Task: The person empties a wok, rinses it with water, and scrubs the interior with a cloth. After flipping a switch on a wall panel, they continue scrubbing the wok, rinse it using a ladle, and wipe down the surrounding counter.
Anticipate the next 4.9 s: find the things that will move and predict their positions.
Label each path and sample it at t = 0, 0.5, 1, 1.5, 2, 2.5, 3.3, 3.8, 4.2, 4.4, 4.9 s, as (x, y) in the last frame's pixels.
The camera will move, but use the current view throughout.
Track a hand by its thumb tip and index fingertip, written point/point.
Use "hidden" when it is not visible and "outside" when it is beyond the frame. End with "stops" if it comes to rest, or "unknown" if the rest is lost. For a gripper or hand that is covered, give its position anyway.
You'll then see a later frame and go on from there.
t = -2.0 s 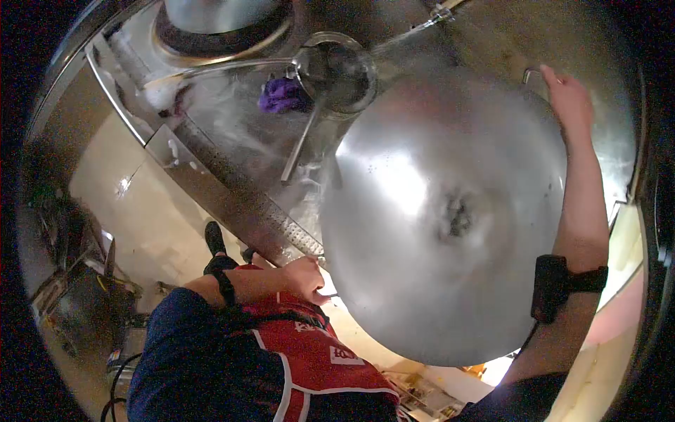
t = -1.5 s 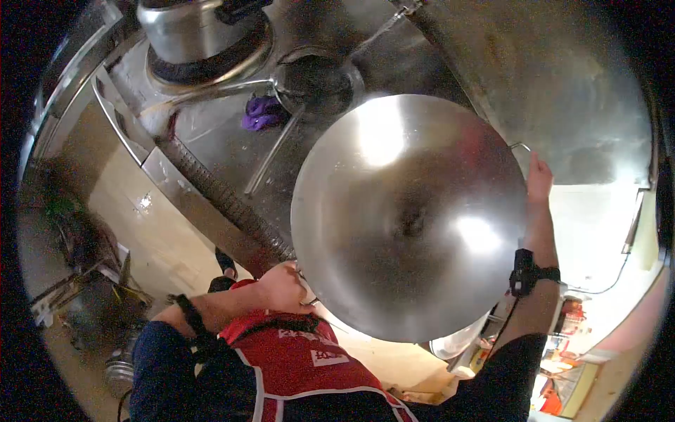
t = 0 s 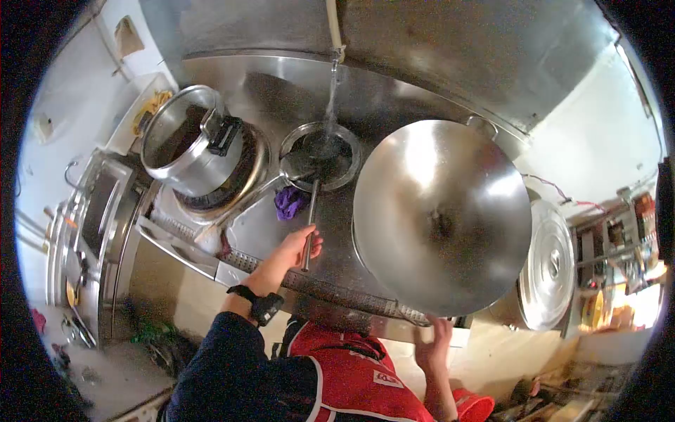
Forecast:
large steel wok: (442, 218) (432, 221) (444, 222) (449, 229) (457, 228) (453, 226) (425, 226) (418, 218) (419, 211) (425, 212) (434, 214)
purple cleaning cloth: (289, 203) (289, 203) (289, 203) (289, 203) (289, 203) (289, 203) (289, 203) (293, 201) (286, 205) (288, 167) (428, 182)
long all-steel water ladle: (315, 195) (304, 181) (292, 199) (331, 174) (415, 179) (405, 162) (296, 196) (316, 186) stops
left hand: (312, 225)/(316, 233) (296, 222)/(290, 228) (269, 251)/(257, 259) (270, 269)/(258, 273) (359, 261)/(344, 269) (336, 242)/(331, 225) (290, 253)/(288, 257) (284, 218)/(279, 197) (276, 187)/(274, 187) (277, 155)/(280, 152) (437, 167)/(440, 167)
right hand: (421, 325)/(430, 319) (398, 315)/(411, 327) (399, 312)/(411, 320) (398, 317)/(408, 322) (403, 315)/(410, 318) (399, 316)/(409, 321) (392, 326)/(405, 335) (388, 320)/(396, 327) (391, 308)/(399, 316) (393, 305)/(402, 313) (401, 310)/(409, 315)

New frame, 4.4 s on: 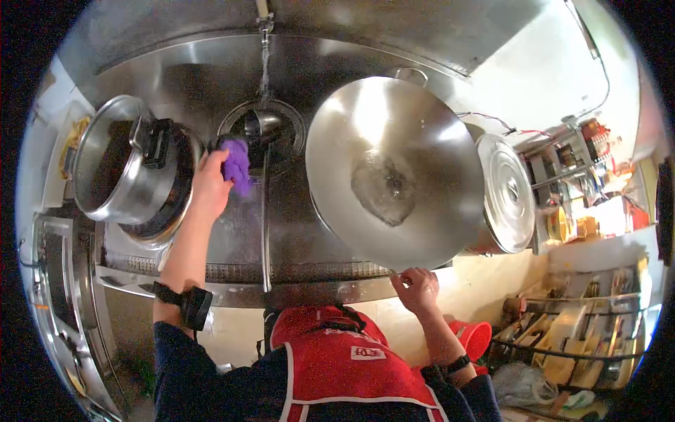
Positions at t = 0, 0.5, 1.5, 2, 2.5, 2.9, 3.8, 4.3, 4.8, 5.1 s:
purple cleaning cloth: (236, 166) (403, 146) (379, 174) (395, 191) (399, 195) (391, 176) (399, 184) (385, 180) (384, 174) (398, 180)
left hand: (225, 157)/(226, 152) (419, 132)/(419, 131) (403, 200)/(393, 186) (395, 164)/(393, 171) (403, 161)/(406, 170) (389, 186)/(385, 167) (394, 158)/(399, 172) (386, 177)/(376, 169) (391, 153)/(390, 162) (390, 150)/(403, 163)
right hand: (394, 276)/(405, 281) (405, 279)/(413, 281) (404, 185)/(405, 169) (406, 174)/(404, 171) (417, 151)/(412, 164) (406, 180)/(408, 169) (417, 169)/(413, 181) (405, 171)/(413, 162) (397, 171)/(389, 172) (426, 176)/(415, 173)

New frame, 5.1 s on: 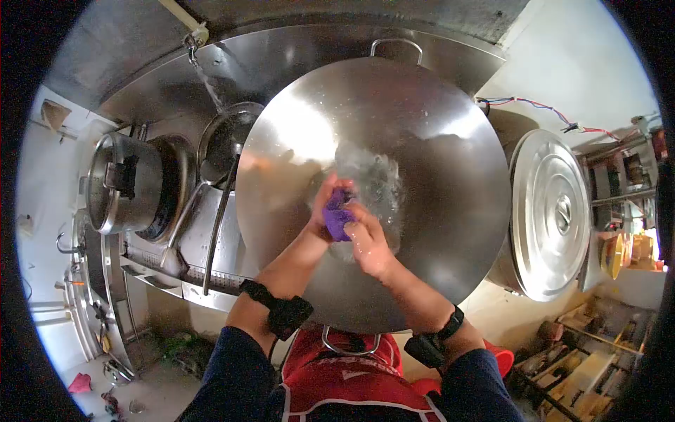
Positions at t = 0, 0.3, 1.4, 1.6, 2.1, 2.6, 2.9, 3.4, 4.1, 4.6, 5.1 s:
large steel wok: (372, 194) (372, 194) (372, 194) (372, 194) (376, 205) (379, 196) (379, 200) (366, 213) (364, 205) stops
purple cleaning cloth: (337, 215) (340, 221) (365, 209) (396, 212) (379, 212) (331, 277) (438, 250) (444, 183) (260, 138) (453, 124) (300, 187)
left hand: (328, 174)/(344, 193) (343, 186)/(358, 200) (345, 243)/(339, 225) (347, 257)/(341, 240) (369, 368)/(370, 353) (373, 342)/(366, 335) (373, 345)/(364, 339) (365, 365)/(352, 360) (358, 370)/(356, 358) stops
right hand: (348, 225)/(338, 217) (355, 206)/(354, 213) (392, 218)/(396, 200) (398, 212)/(399, 196) (371, 246)/(371, 224) (337, 298)/(343, 287) (450, 259)/(453, 254) (458, 212)/(458, 205) (273, 157)/(258, 149) (444, 128)/(458, 118) (297, 202)/(305, 185)

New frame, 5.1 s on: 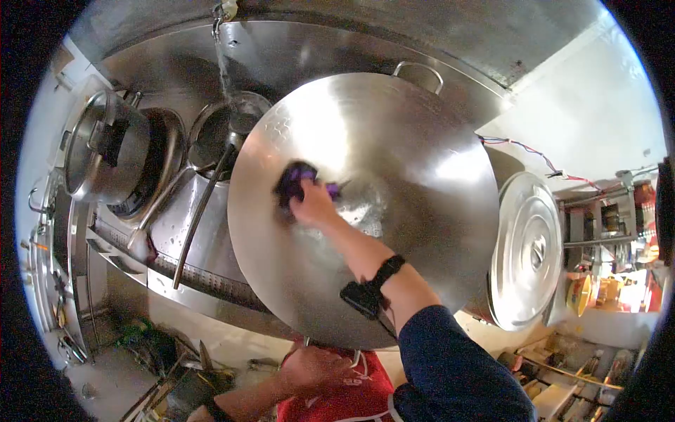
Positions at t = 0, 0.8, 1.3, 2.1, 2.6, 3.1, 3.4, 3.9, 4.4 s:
purple cleaning cloth: (301, 183) (349, 153) (355, 265) (436, 273) (269, 256) (407, 95) (454, 140) (280, 175) (367, 219)
left hand: (349, 378)/(343, 367) (347, 374)/(342, 367) (353, 373)/(338, 368) (358, 364)/(345, 360) (354, 368)/(344, 362) (353, 378)/(343, 365) (350, 373)/(344, 362) (354, 379)/(341, 367) (361, 370)/(354, 354)
right hand: (295, 198)/(306, 182) (337, 179)/(339, 154) (372, 299)/(363, 286) (456, 294)/(454, 290) (291, 286)/(275, 272) (369, 109)/(402, 93) (415, 133)/(447, 133) (293, 207)/(285, 187) (371, 229)/(388, 210)

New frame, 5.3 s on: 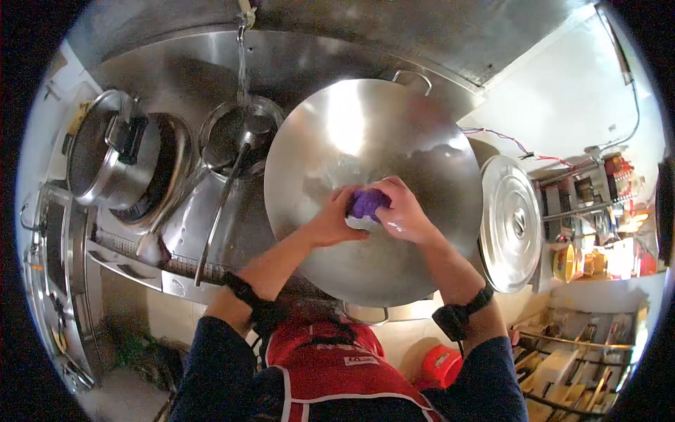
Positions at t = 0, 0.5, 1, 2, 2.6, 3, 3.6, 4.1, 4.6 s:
purple cleaning cloth: (367, 204) (358, 182) (367, 190) hidden (376, 228) (355, 216) (328, 200) (222, 198) (218, 179)
left hand: (366, 231)/(362, 191) (354, 174)/(363, 169) (377, 168)/(381, 175) (361, 174)/(365, 179) (388, 226)/(392, 232) (360, 206)/(365, 213) (309, 173)/(306, 174) (203, 176)/(202, 179) (212, 190)/(210, 187)
right hand: (378, 211)/(369, 191) (373, 193)/(376, 178) (370, 188)/(366, 183) (375, 207)/(382, 187) (361, 245)/(361, 253) (347, 242)/(350, 232) (351, 250)/(358, 226) (375, 276)/(380, 267) (397, 255)/(394, 250)

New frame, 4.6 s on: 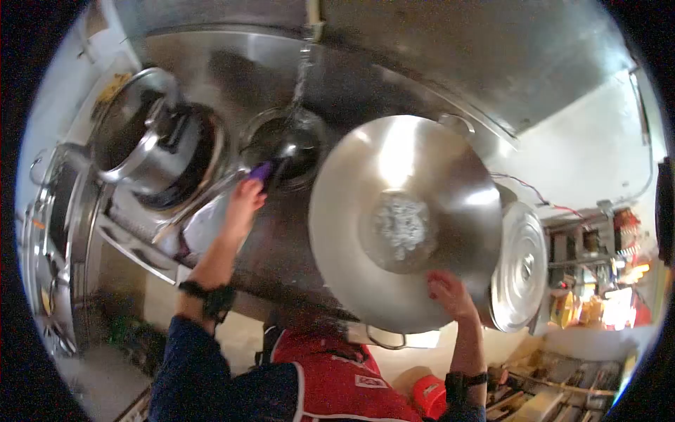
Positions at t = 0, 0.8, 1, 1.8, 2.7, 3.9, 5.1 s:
large steel wok: (405, 224) (400, 235) (412, 235) (450, 229) (475, 230) (429, 223) (406, 229)
left hand: (262, 188)/(259, 184) (399, 366)/(387, 361) (416, 364)/(397, 360) (409, 347)/(391, 341) (403, 341)/(387, 333) (399, 345)/(383, 336) (249, 194)/(247, 181)
right hand: (432, 283)/(429, 278) (467, 131)/(471, 130) (484, 119)/(483, 123) (509, 101)/(514, 116) (510, 78)/(527, 84) (508, 124)/(513, 131) (418, 393)/(416, 399)

